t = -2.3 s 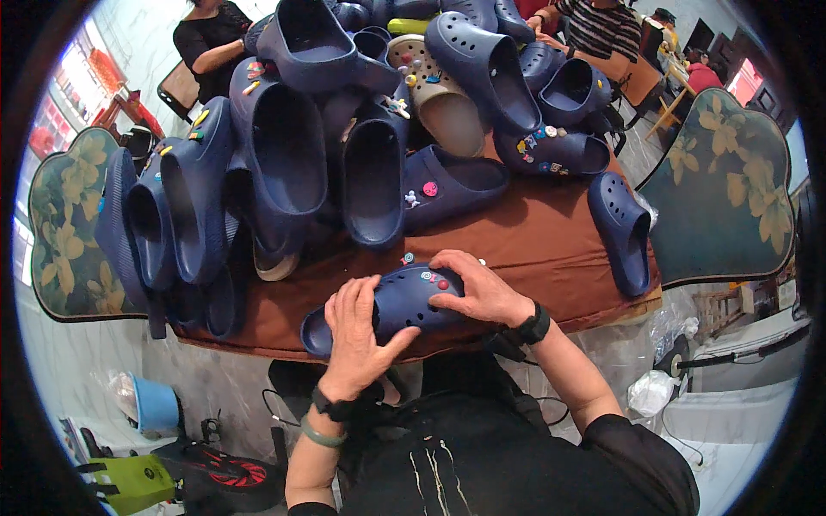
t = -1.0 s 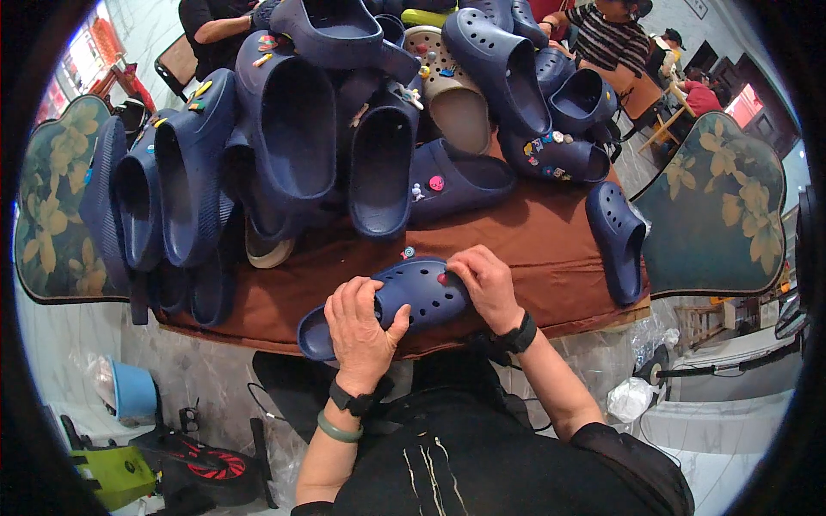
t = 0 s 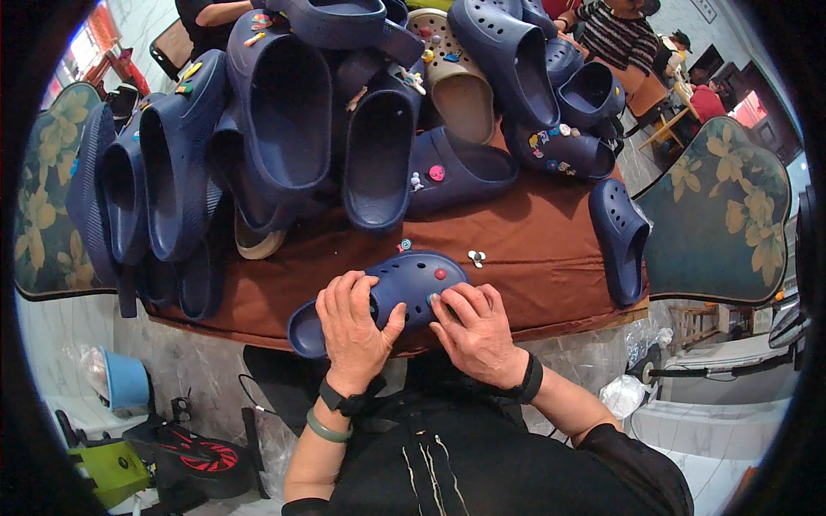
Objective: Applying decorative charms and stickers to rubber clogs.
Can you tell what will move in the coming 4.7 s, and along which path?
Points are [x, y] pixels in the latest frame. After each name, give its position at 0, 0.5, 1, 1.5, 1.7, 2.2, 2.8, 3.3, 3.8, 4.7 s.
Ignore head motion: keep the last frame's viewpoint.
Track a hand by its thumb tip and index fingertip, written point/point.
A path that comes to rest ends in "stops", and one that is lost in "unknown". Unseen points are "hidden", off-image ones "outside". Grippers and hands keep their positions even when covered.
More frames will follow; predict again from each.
round red charm: [440, 273] [437, 273] [435, 270] [434, 268] [435, 263] [412, 269] [381, 279] [378, 268] stops
white and pink charm: [476, 258] [476, 258] [476, 258] [476, 258] [476, 258] [476, 258] [476, 258] [474, 258] [473, 259] [403, 311]
left hand: [399, 308]/[371, 280] [396, 307]/[369, 280] [396, 306]/[371, 279] [393, 307]/[371, 284] [391, 309]/[371, 286] [395, 310]/[372, 288] [392, 311]/[371, 290] [382, 305]/[364, 277] [384, 303]/[364, 275] [391, 303]/[369, 274]
right hand: [437, 331]/[434, 302] [435, 327]/[427, 306] [438, 279]/[440, 255] [436, 274]/[441, 267] [435, 266]/[444, 263] [384, 283]/[385, 270] [391, 300]/[389, 293] [475, 252]/[475, 240] [475, 265]/[477, 253] [419, 345]/[407, 318]

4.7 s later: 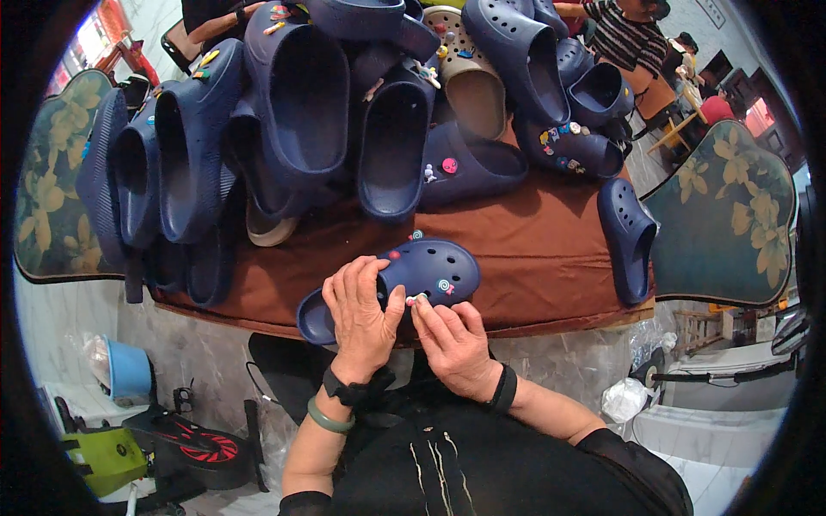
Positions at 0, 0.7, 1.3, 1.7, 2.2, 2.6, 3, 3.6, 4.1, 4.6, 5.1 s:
navy clog with lollipop charms: [394, 286] [392, 285] [393, 288] [389, 283] [390, 284] [378, 283] [384, 297] [390, 294] [394, 296] [393, 289] [380, 298]
teal lollipop charm: [445, 286] [443, 285] [444, 287] [442, 281] [441, 284] [429, 271] [437, 282] [448, 300] [445, 305] [443, 299] hidden
round red charm: [394, 255] [391, 255] [392, 255] [388, 254] [387, 256] [369, 254] [397, 264] [395, 268] [393, 271] [392, 264] hidden
white and pink charm: [414, 301] [417, 311] [415, 299] [416, 294] [418, 294] [410, 284] [417, 311] [416, 313] [420, 313] [418, 309] [415, 318]
teal lollipop charm: [416, 235] [416, 235] [416, 235] [416, 235] [416, 235] [416, 235] [416, 235] [416, 235] [422, 224] [436, 255] hidden
left hand: [402, 293]/[382, 263] [414, 301]/[380, 264] [405, 310]/[380, 266] [410, 306]/[378, 265] [406, 310]/[377, 269] [408, 309]/[392, 297] [431, 310]/[406, 315] [426, 316]/[390, 278] [418, 317]/[394, 283] [417, 310]/[393, 277] [425, 313]/[400, 281]
right hand: [429, 336]/[418, 308] [430, 326]/[422, 301] [416, 349]/[417, 308] [445, 315]/[435, 290] [441, 276]/[440, 247] [421, 308]/[414, 290] [450, 311]/[441, 288] [451, 232]/[440, 225] [428, 238]/[423, 229] [448, 275]/[439, 258] [441, 298]/[448, 276]

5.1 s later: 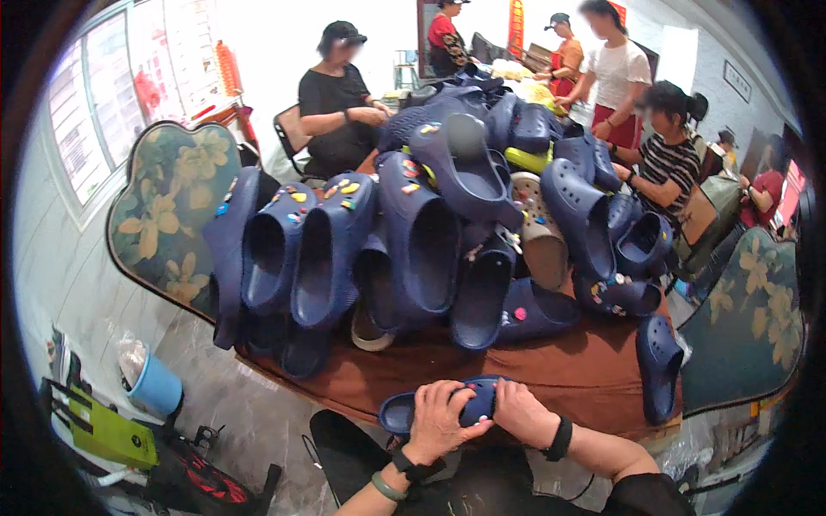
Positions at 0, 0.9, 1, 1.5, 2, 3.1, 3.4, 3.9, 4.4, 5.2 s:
navy clog with lollipop charms: [452, 405] [455, 400] [456, 402] [451, 408] [547, 292] [521, 156] stops
white and pink charm: [483, 419] [468, 413] [463, 411] hidden hidden hidden hidden hidden hidden hidden
plain navy clog: [658, 368] [658, 368] [658, 368] [658, 368] [658, 368] [658, 368] [655, 364] [592, 402] [532, 400] [651, 366]
left hand: [486, 420]/[473, 393] [468, 416]/[457, 390] [462, 417]/[452, 383] [411, 418]/[407, 411] [525, 350]/[532, 329] [522, 387]/[525, 366] [520, 402]/[521, 381] [508, 430]/[503, 393] [500, 432]/[491, 384] [510, 435]/[508, 399]
right hand: [499, 412]/[508, 396] [491, 403]/[499, 396] [487, 405]/[490, 390] [509, 418]/[513, 401] [508, 428]/[510, 410] [633, 393]/[655, 379] [630, 389]/[642, 380] [588, 446]/[598, 430] [537, 445]/[541, 428] [640, 382]/[655, 367]

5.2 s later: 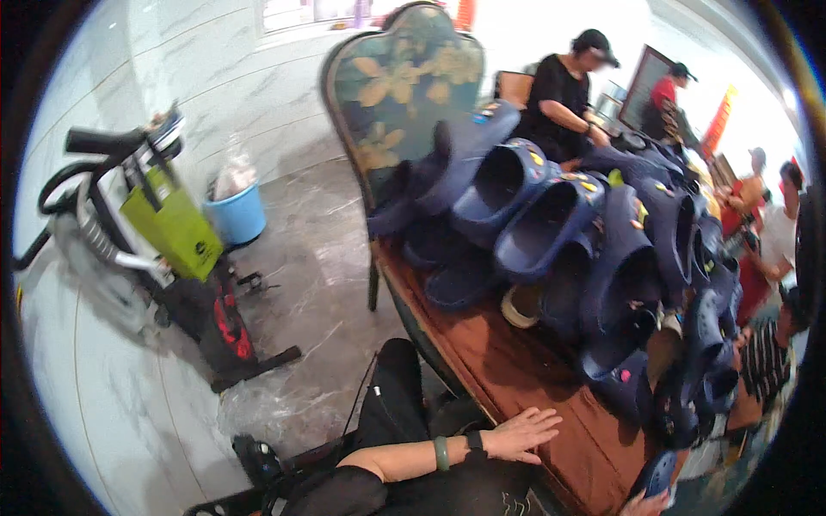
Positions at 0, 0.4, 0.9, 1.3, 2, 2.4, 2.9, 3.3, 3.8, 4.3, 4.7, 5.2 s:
large navy clog: [458, 155] [458, 155] [422, 149] [517, 365] [587, 433] [591, 433] [588, 430] [590, 431] stops
small yellow charm: hidden hidden hidden [470, 312] [582, 413] [586, 414] [588, 415] [588, 414] [595, 422] [619, 436] stops
yellow animal charm: hidden hidden hidden [502, 327] [584, 419] [578, 416] hidden hidden hidden hidden [623, 441] [623, 441]
pink flip-flop charm: hidden hidden hidden [532, 336] [609, 428] [611, 429] [615, 431] [618, 432] [618, 433] [617, 435] [607, 435] [614, 440]
green leaf charm: hidden hidden hidden [531, 374] [610, 443] [612, 444] stops
yellow and white cartoon charm: hidden hidden hidden [493, 392] [585, 451] hidden hidden hidden hidden [592, 458] stops
light blue character charm: hidden hidden hidden [457, 401] [564, 455] [569, 457] stops
blue flower charm: hidden hidden hidden [434, 396] [554, 453] [559, 456] stops
left hand: [534, 464]/[554, 433] [417, 288]/[415, 270] [374, 188]/[380, 182] [413, 332]/[427, 329] [524, 418]/[537, 382] [539, 458]/[573, 402] stops
right hand: [635, 489]/[652, 485] [574, 463]/[588, 459] [575, 458]/[586, 454] [575, 462]/[585, 458] [570, 465]/[597, 453] [581, 428]/[588, 409] [589, 416]/[586, 408] [579, 411]/[583, 409] [581, 419]/[586, 418] [612, 432]/[614, 430] [592, 439]/[597, 422] [608, 423]/[606, 422]

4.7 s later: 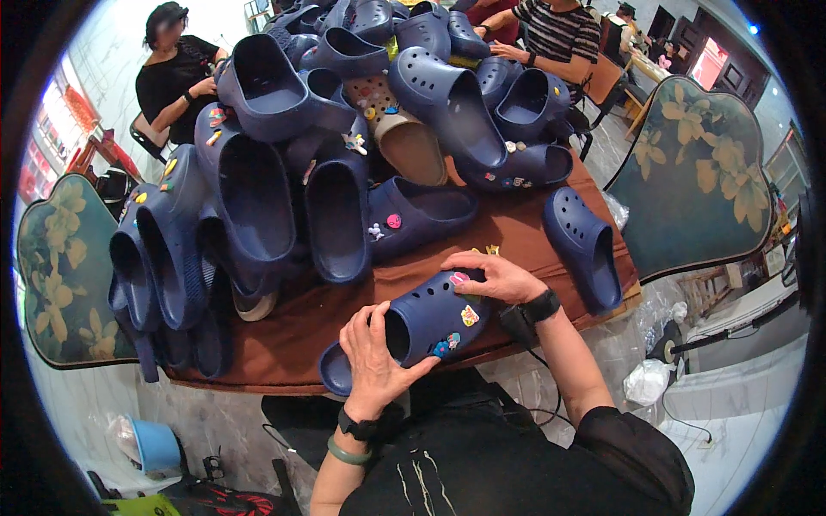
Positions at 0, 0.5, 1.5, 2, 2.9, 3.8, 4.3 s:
pink flip-flop charm: [460, 279] [478, 269] [508, 252] stops
green leaf charm: [474, 295] [474, 295] [477, 289] [488, 282] [505, 270] stops
yellow and white cartoon charm: [469, 315] [471, 316] [462, 316] [462, 315] [462, 309] [482, 299] [494, 293]
left hand: [433, 360]/[388, 304] [432, 361]/[389, 303] [421, 363]/[375, 309] [419, 360]/[374, 304] [424, 357]/[377, 303] [417, 344]/[371, 301] [418, 344]/[376, 303]
right hand: [456, 291]/[445, 270] [457, 259]/[456, 258] [452, 300]/[453, 271] [454, 292]/[465, 274] [454, 328]/[452, 288] [488, 289]/[496, 267] [445, 345]/[450, 327]

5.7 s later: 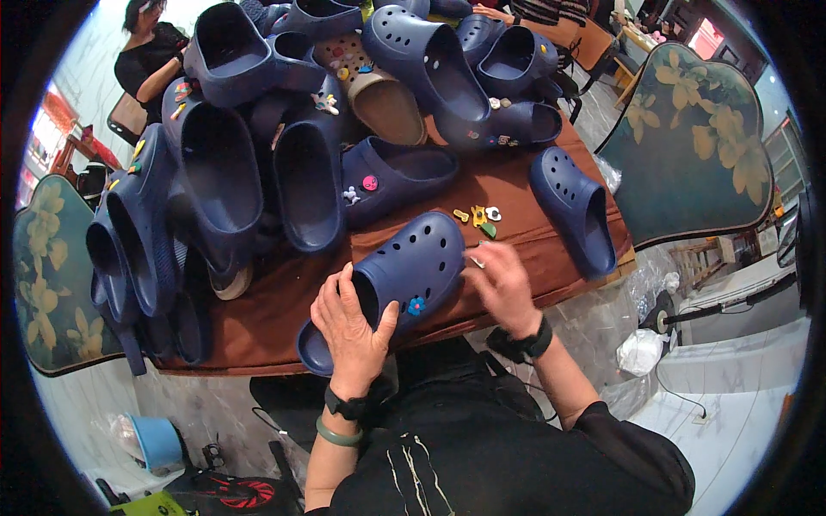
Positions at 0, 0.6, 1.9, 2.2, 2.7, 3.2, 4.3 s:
pink flip-flop charm: [493, 213] [493, 213] [493, 213] [493, 213] [492, 213] [436, 232] [384, 254]
light blue character charm: [475, 261] [485, 246] stops
blue flower charm: [416, 306] [416, 313] [408, 328] [455, 283] [488, 233] hidden hidden
left hand: [394, 308]/[346, 270] [398, 310]/[349, 270] [392, 309]/[345, 269] [392, 313]/[343, 271] [396, 312]/[346, 271] [404, 314]/[357, 271] [402, 317]/[379, 275]
right hand: [469, 273]/[469, 253] [415, 321]/[421, 308] [411, 341]/[408, 332] [459, 285]/[465, 279] [495, 217]/[499, 213] [438, 240]/[436, 230] [414, 247]/[409, 240]

